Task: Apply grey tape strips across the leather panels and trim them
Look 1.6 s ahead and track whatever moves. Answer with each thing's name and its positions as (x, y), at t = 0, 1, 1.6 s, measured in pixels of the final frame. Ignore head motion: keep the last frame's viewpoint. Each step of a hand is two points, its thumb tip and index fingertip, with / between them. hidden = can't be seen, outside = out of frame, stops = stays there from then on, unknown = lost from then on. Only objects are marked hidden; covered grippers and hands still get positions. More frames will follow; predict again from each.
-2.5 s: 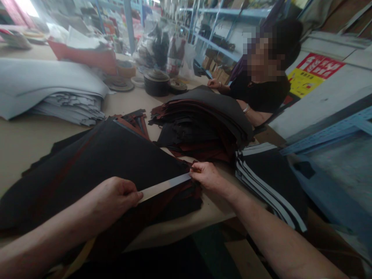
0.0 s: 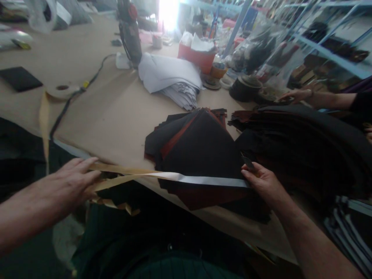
grey tape strip: (195, 180) (210, 180) (214, 183)
yellow-handled blade: (248, 163) (247, 161) (245, 153)
left hand: (94, 183)/(100, 180) (190, 177)/(182, 185) (187, 186)/(171, 193)
right hand: (239, 171)/(241, 170) (241, 169)/(241, 169) (237, 166)/(236, 163)

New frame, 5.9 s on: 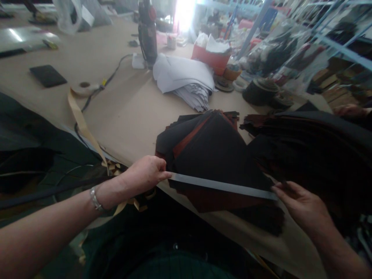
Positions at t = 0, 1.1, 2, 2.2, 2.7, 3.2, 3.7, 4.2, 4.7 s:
grey tape strip: (222, 186) (217, 185) (226, 188) (225, 188) (182, 160) (189, 168) (190, 167) (187, 167) (196, 174)
black leather panel: (214, 155) (214, 155) (214, 155) (214, 155) (214, 155) (214, 155) (219, 154) (229, 161) (226, 178)
yellow-handled blade: (283, 186) (267, 175) (185, 177) (183, 177) (198, 183) (259, 165) (258, 163) (272, 169) (278, 179)
left hand: (171, 174)/(160, 179) (174, 175)/(164, 179) (172, 174)/(164, 179) (173, 176)/(167, 184) (174, 166)/(165, 179) (184, 170)/(180, 180) (188, 168)/(181, 177) (184, 170)/(176, 178) (190, 176)/(182, 188)
right hand: (269, 188)/(269, 190) (261, 180)/(259, 180) (189, 183)/(190, 188) (188, 184)/(188, 187) (201, 188)/(198, 193) (254, 171)/(253, 168) (252, 168)/(249, 165) (266, 177)/(264, 180) (260, 183)/(258, 186)

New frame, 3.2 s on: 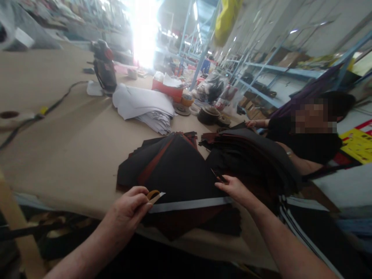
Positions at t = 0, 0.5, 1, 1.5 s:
grey tape strip: (157, 198) (159, 196) (155, 197) (162, 203)
black leather panel: (183, 177) (184, 175) (190, 183) (188, 200)
yellow-handled blade: (219, 177) (218, 176) (226, 180) (230, 188)
left hand: (152, 202)/(149, 213) (155, 198)/(150, 209) (152, 202)/(144, 212) (156, 208)/(149, 223)
right hand: (216, 183)/(216, 180) (214, 181)/(213, 179) (223, 188)/(223, 191) (219, 195)/(219, 198)

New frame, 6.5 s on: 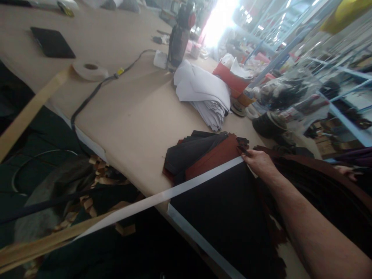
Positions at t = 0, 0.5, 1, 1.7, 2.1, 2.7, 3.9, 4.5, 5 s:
grey tape strip: (169, 194) (176, 191) (153, 204) (164, 197) (163, 196) (175, 190) (187, 186) (189, 182) (187, 179)
black leather panel: (224, 213) (224, 213) (224, 213) (224, 213) (224, 213) (224, 213) (224, 213) (234, 207) hidden
yellow-handled blade: (244, 151) (247, 151) (183, 181) (176, 203) (175, 208) hidden (285, 170) (286, 201) hidden
right hand: (243, 156)/(241, 158) (243, 155)/(243, 156) (174, 182)/(174, 186) (174, 199)/(171, 201) (173, 201)/(172, 180) (171, 202)/(167, 187) (282, 162)/(283, 164) (266, 200)/(266, 200) outside

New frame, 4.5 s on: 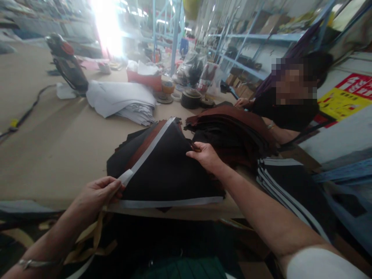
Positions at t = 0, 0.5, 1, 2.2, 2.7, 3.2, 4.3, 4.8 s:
grey tape strip: (126, 177) (125, 177) (124, 176) (105, 176) (135, 169) (133, 170) (147, 180) (146, 180)
black leather panel: (169, 172) (301, 164) (250, 166) stops
yellow-handled blade: (194, 147) (364, 143) (337, 172) hidden hidden outside hidden hidden
brown leather panel with dark back: (148, 143) (148, 143) (148, 143) (167, 163) (170, 128) (176, 63) hidden hidden
right hand: (183, 154)/(187, 154) (331, 145)/(329, 147) (315, 163)/(321, 176) (155, 139)/(154, 141) unknown

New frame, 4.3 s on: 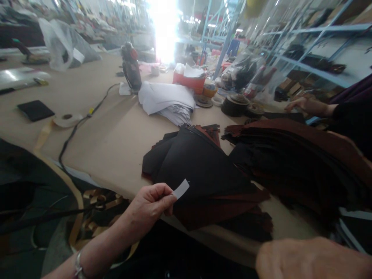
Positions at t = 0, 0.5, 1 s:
grey tape strip: (181, 189) (180, 188) (190, 195)
left hand: (179, 196)/(172, 204) (177, 197)/(172, 206) (188, 203)/(181, 213)

